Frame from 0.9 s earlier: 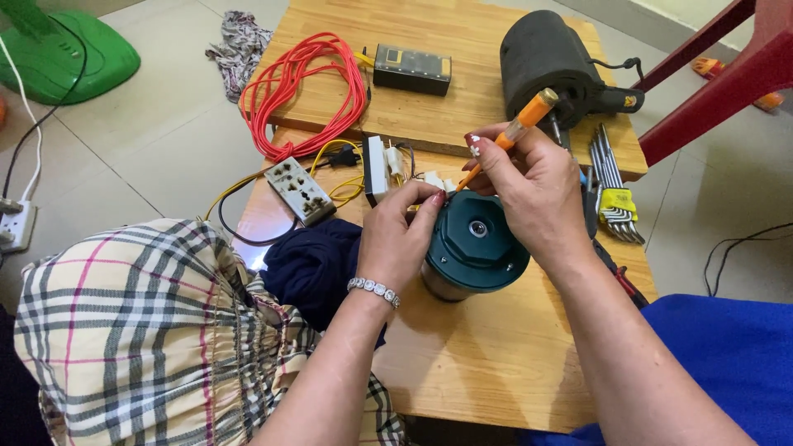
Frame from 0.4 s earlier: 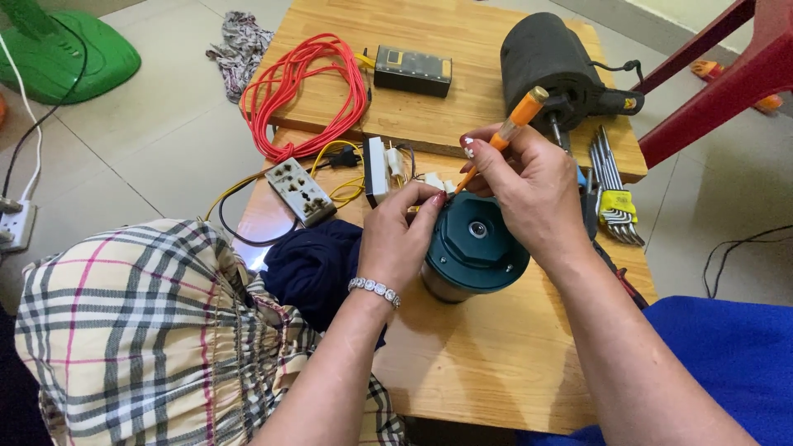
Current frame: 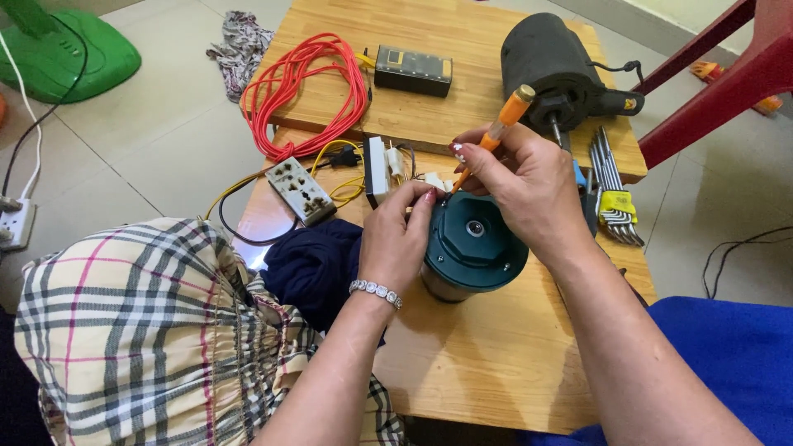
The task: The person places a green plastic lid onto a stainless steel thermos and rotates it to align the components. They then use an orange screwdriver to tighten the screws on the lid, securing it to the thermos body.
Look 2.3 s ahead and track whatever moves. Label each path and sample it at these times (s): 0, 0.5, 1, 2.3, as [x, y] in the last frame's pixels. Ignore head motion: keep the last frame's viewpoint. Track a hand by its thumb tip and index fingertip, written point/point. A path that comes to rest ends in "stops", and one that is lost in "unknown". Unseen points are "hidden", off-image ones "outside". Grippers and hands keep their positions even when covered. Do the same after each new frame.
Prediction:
small orange screwdriver: [492, 138] [477, 133] [477, 131] [462, 139]
left hand: [426, 198]/[442, 193] [424, 198]/[444, 190] [430, 199]/[445, 186] [445, 210]/[445, 203]
right hand: [469, 147]/[463, 137] [455, 148]/[457, 141] [454, 146]/[456, 140] [462, 152]/[465, 114]

